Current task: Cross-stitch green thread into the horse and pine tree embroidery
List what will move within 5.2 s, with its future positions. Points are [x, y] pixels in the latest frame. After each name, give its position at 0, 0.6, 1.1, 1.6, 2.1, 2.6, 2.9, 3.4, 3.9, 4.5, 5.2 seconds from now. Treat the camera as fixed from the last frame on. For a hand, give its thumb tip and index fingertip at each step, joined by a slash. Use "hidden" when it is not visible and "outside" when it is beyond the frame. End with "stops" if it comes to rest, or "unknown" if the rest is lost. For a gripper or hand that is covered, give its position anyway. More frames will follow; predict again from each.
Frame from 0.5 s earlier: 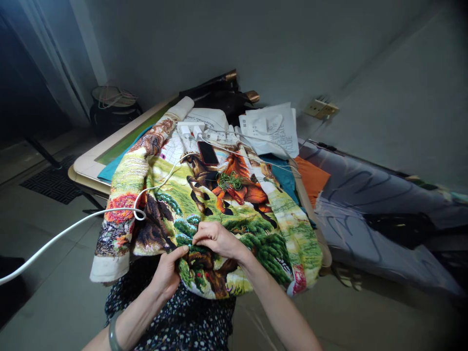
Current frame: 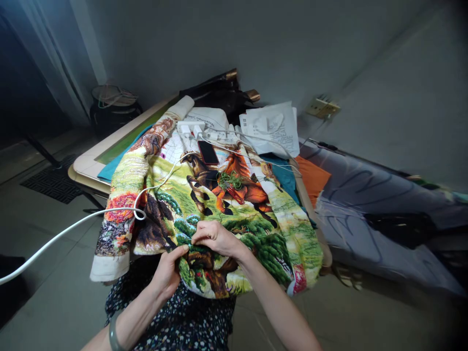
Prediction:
needle with green thread: [191, 244] [185, 246] [213, 239] [245, 232] [191, 249] stops
left hand: [191, 245]/[190, 243] [186, 249]/[184, 251] [187, 244]/[185, 241] [189, 246]/[187, 242] [188, 247]/[186, 245] [188, 245]/[186, 246] [190, 245]/[187, 245] stops

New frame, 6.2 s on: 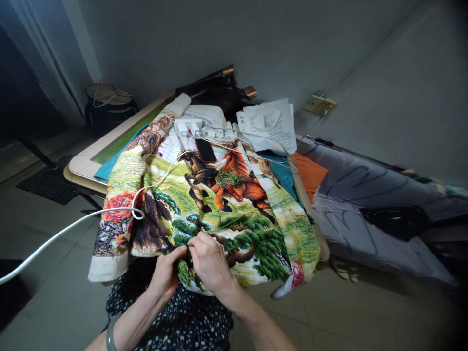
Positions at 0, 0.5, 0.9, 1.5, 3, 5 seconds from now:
needle with green thread: [188, 246] [191, 247] [190, 247] [187, 251] [184, 252] [311, 236]
left hand: [188, 246]/[187, 246] [190, 242]/[188, 242] [188, 243]/[186, 243] [187, 242]/[185, 244] [186, 241]/[184, 244] [186, 241]/[183, 237]
right hand: [192, 245]/[187, 249] [195, 245]/[192, 253] [194, 247]/[190, 253] [188, 250]/[186, 255] [189, 253]/[184, 259] [320, 224]/[320, 237]

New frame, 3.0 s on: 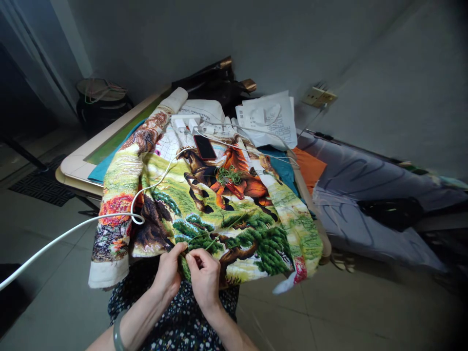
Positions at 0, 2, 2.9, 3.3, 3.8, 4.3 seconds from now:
needle with green thread: [186, 254] [319, 236] [190, 249] [189, 249] [186, 254] [186, 253]
right hand: [191, 255]/[185, 262] [328, 223]/[328, 237] [197, 249]/[186, 251] [191, 249]/[186, 256] [188, 253]/[186, 257] [189, 253]/[186, 257]

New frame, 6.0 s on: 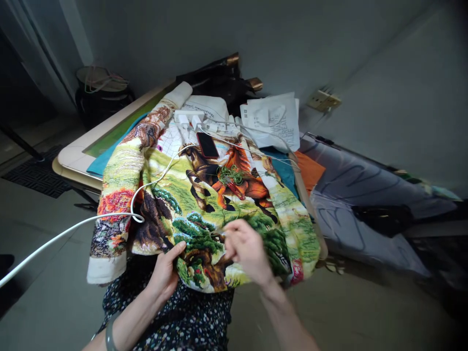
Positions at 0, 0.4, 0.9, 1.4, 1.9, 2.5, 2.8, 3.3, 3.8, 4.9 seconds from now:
needle with green thread: [219, 232] [191, 245] [189, 246] [189, 245] [185, 251] [186, 252] [186, 252] [186, 252] [186, 250] [187, 246]
left hand: [188, 241]/[187, 237] [187, 241]/[185, 245] [187, 242]/[185, 244] [187, 242]/[184, 243] [188, 239]/[185, 241] [188, 239]/[184, 245] [187, 239]/[183, 246] [187, 239]/[183, 245] stops
right hand: [215, 233]/[212, 237] [197, 246]/[189, 250] [195, 247]/[186, 250] [193, 247]/[185, 250] [186, 251]/[185, 257] [186, 252]/[185, 255] [187, 252]/[186, 255] [187, 252]/[186, 255] [188, 249]/[184, 254] [190, 243]/[191, 241]

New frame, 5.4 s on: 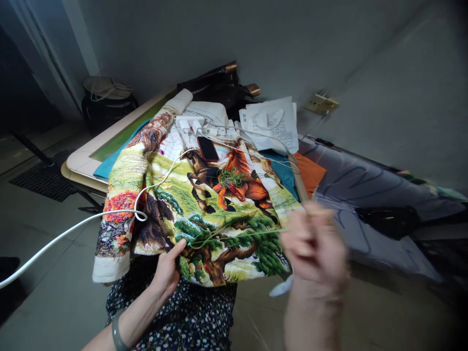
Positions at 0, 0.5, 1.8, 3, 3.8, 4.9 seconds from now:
needle with green thread: [280, 231] [250, 244] [191, 246] [191, 245] [190, 250] [191, 246]
right hand: [294, 210]/[276, 219] [250, 224]/[248, 229] [194, 247]/[187, 250] [193, 246]/[188, 253] [194, 249]/[188, 253] [196, 244]/[190, 244]

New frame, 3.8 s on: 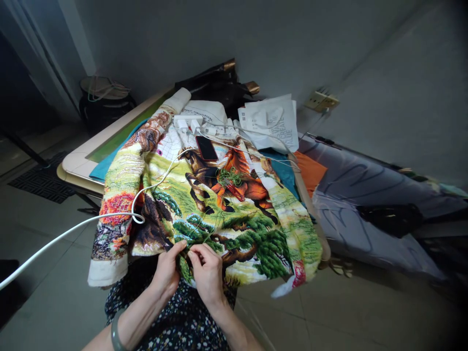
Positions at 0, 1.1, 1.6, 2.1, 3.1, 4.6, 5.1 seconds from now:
needle with green thread: [188, 252] [189, 247] [220, 220] [208, 230] [190, 246] [189, 244] hidden
right hand: [193, 251]/[186, 255] [194, 246]/[189, 246] [226, 214]/[224, 224] unknown

